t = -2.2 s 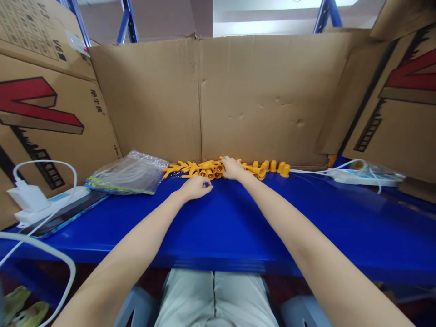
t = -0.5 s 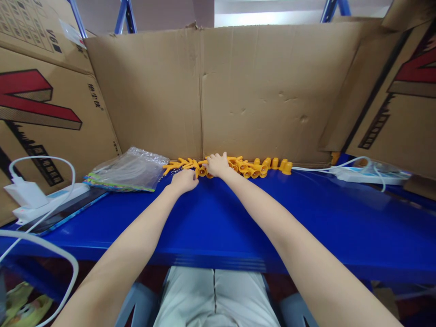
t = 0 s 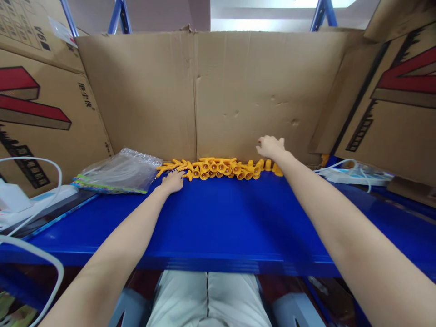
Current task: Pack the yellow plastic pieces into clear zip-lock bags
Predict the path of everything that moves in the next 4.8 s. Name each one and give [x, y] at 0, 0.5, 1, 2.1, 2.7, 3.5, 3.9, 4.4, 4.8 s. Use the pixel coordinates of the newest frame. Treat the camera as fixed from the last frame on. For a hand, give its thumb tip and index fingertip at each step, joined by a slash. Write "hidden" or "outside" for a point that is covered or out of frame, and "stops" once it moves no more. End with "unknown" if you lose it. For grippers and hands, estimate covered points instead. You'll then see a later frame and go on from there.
yellow corkscrew handle with metal spiral: hidden [175, 161] hidden [194, 183] [198, 178] stops
yellow plastic cone sleeve: [279, 171] [276, 168] [280, 170] [265, 154] [232, 176] [222, 178] stops
left hand: [182, 180]/[185, 174] [177, 169]/[177, 165] unknown
right hand: [257, 146]/[258, 143] [274, 172]/[274, 165] [272, 174]/[272, 172] [263, 159]/[262, 148] [235, 177]/[227, 172] [224, 181]/[219, 175] [222, 182]/[218, 175] [224, 183]/[222, 172] [220, 172]/[230, 182]

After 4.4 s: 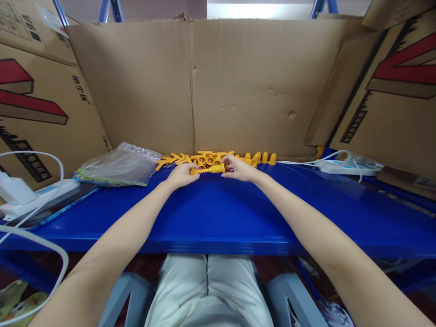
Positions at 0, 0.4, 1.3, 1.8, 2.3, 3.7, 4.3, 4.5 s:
left hand: [198, 175]/[199, 173] [199, 175]/[199, 173] [200, 175]/[201, 173] [202, 176]/[203, 173] [203, 176]/[203, 174] [208, 175]/[203, 174] stops
right hand: [221, 175]/[219, 165] [217, 164]/[227, 174] [220, 175]/[219, 166] [217, 175]/[215, 171] [217, 176]/[216, 168] [220, 177]/[218, 168] [219, 174]/[216, 169] [219, 174]/[216, 168]

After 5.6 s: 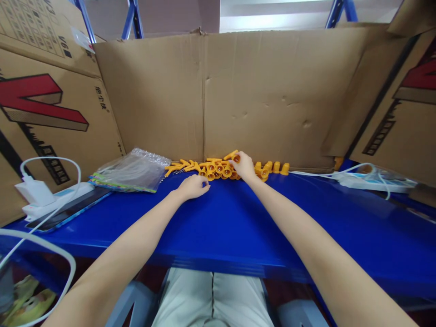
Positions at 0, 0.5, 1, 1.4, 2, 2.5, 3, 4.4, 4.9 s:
yellow corkscrew handle with metal spiral: hidden hidden hidden hidden hidden [187, 163] [185, 150] [199, 167] [205, 172]
yellow plastic cone sleeve: hidden hidden hidden hidden [268, 167] [278, 167] [271, 167] [262, 152] [239, 177]
left hand: [208, 186]/[207, 188] [181, 172]/[172, 162] [138, 174]/[120, 168] [137, 170]/[119, 162] [182, 175]/[184, 169] [193, 172]/[195, 166] [188, 155]/[182, 146] [202, 163]/[206, 160] [205, 167]/[208, 163]
right hand: [231, 160]/[234, 156] [240, 169]/[240, 165] [260, 170]/[257, 166] [262, 171]/[258, 166] [272, 169]/[269, 166] [277, 169]/[274, 166] [271, 169]/[268, 167] [257, 155]/[262, 148] [237, 183]/[233, 175]

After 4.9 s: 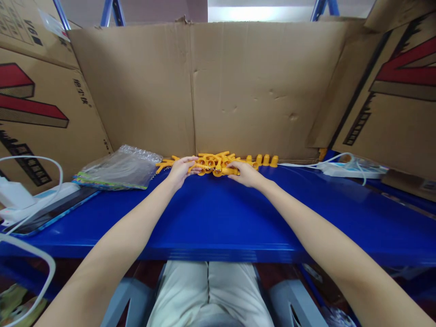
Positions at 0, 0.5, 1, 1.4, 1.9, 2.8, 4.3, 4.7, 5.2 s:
yellow corkscrew handle with metal spiral: [196, 167] [202, 167] [202, 172] [201, 173] [201, 171] [203, 172] [212, 149] [216, 153] [215, 155]
yellow plastic cone sleeve: [230, 171] [229, 171] [224, 171] [221, 174] [222, 170] [224, 171] [229, 154] [222, 159] [219, 160]
left hand: [196, 162]/[199, 158] [202, 165]/[202, 162] [203, 178]/[205, 170] [201, 178]/[203, 172] [202, 178]/[203, 173] [207, 179]/[206, 173] [202, 167]/[200, 156] [197, 174]/[198, 177] [200, 177]/[199, 180]
right hand: [229, 176]/[224, 169] [227, 175]/[222, 168] [225, 178]/[220, 167] [224, 175]/[223, 172] [220, 177]/[220, 166] [222, 176]/[220, 167] [228, 155]/[227, 151] [222, 155]/[221, 154] [213, 155]/[217, 155]

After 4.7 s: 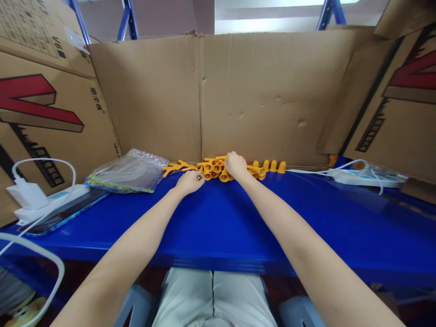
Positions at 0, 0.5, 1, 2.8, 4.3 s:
yellow corkscrew handle with metal spiral: hidden hidden [167, 169] [189, 178] [201, 173]
yellow plastic cone sleeve: [266, 165] [266, 165] hidden [265, 148] [231, 173]
left hand: [203, 179]/[203, 182] [206, 182]/[205, 185] [178, 178]/[172, 173] [190, 168]/[187, 168] [204, 175]/[204, 173]
right hand: [228, 160]/[227, 159] [219, 160]/[223, 160] [231, 145]/[232, 151] [261, 148]/[267, 145] [232, 177]/[229, 171]

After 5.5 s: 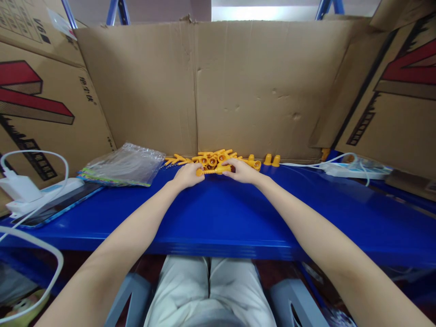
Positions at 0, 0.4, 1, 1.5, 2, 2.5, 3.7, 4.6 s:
left hand: [201, 176]/[203, 174] [201, 176]/[202, 173] [201, 176]/[201, 173] [203, 176]/[204, 173] [203, 175]/[203, 171] [208, 174]/[203, 172] [209, 176]/[204, 170] [212, 175]/[208, 165]
right hand: [223, 173]/[220, 166] [224, 172]/[226, 170] [222, 172]/[224, 169] [226, 159]/[230, 176] [221, 174]/[221, 163] [222, 173]/[221, 169] [219, 176]/[223, 177] [222, 171]/[221, 170]

